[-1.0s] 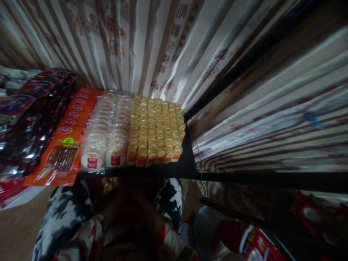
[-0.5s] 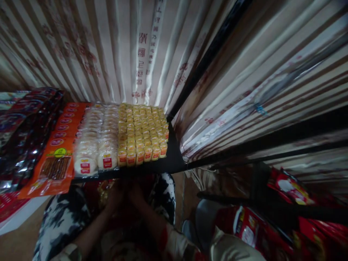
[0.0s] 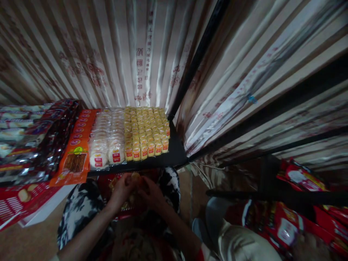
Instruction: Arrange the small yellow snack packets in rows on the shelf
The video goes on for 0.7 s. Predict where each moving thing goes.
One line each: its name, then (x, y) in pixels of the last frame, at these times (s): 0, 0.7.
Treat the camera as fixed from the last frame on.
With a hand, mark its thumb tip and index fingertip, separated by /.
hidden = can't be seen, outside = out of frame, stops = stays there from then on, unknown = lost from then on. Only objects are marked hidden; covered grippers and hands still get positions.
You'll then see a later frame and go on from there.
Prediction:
small yellow snack packet: (135, 178) (177, 142)
left hand: (137, 179)/(135, 177) (176, 143)/(177, 138)
right hand: (140, 190)/(140, 177) (176, 151)/(180, 142)

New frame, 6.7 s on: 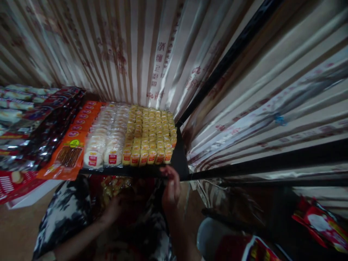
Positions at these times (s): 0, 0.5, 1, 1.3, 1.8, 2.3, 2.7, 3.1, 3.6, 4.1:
small yellow snack packet: hidden hidden hidden hidden (150, 189) (169, 180) (182, 156) (182, 147) (177, 148) (176, 146)
right hand: (170, 178)/(166, 166) (134, 195)/(129, 187) (134, 192)/(130, 185) (132, 193)/(133, 192) (160, 184)/(154, 181) (173, 183)/(170, 175) (184, 161)/(183, 153) (182, 150)/(182, 144) (177, 150)/(177, 145) (175, 151)/(176, 144)

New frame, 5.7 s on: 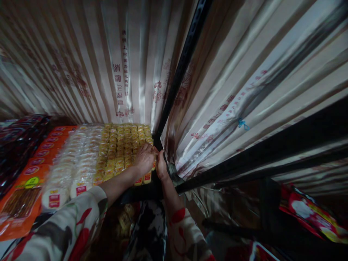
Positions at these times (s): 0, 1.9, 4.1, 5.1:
left hand: (154, 156)/(155, 153) (153, 159)/(156, 153) (104, 250)/(115, 248) (105, 232)/(105, 231)

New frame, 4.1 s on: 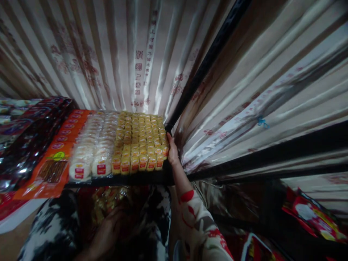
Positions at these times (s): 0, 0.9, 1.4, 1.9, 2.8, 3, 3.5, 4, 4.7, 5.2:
small yellow snack packet: hidden hidden hidden hidden (145, 192) (155, 186) (173, 170) (170, 159) (166, 158) (165, 157)
left hand: (121, 218)/(129, 218) (117, 205)/(117, 204) (120, 207)/(125, 204) (115, 208)/(122, 201) (143, 195)/(137, 190) (152, 192)/(146, 186) (165, 188)/(164, 181) (158, 189)/(162, 184) (157, 185)/(160, 178) (158, 180)/(159, 169)
right hand: (173, 137)/(168, 132) (117, 214)/(114, 212) unknown

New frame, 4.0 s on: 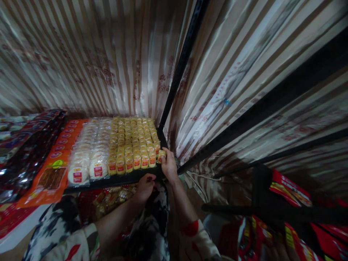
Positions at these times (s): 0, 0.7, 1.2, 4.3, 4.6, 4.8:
left hand: (152, 183)/(156, 178) (152, 180)/(154, 174) (153, 175)/(153, 166) unknown

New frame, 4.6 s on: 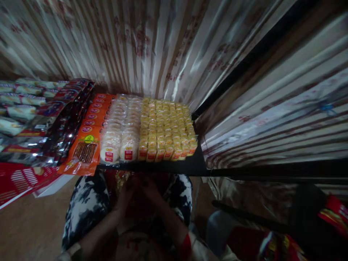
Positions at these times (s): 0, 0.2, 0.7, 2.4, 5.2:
small yellow snack packet: hidden (144, 191) (181, 178) (194, 110) (191, 112)
right hand: (138, 183)/(139, 183) (147, 192)/(147, 190) (183, 190)/(184, 176) (209, 114)/(197, 115) (136, 179)/(132, 180)

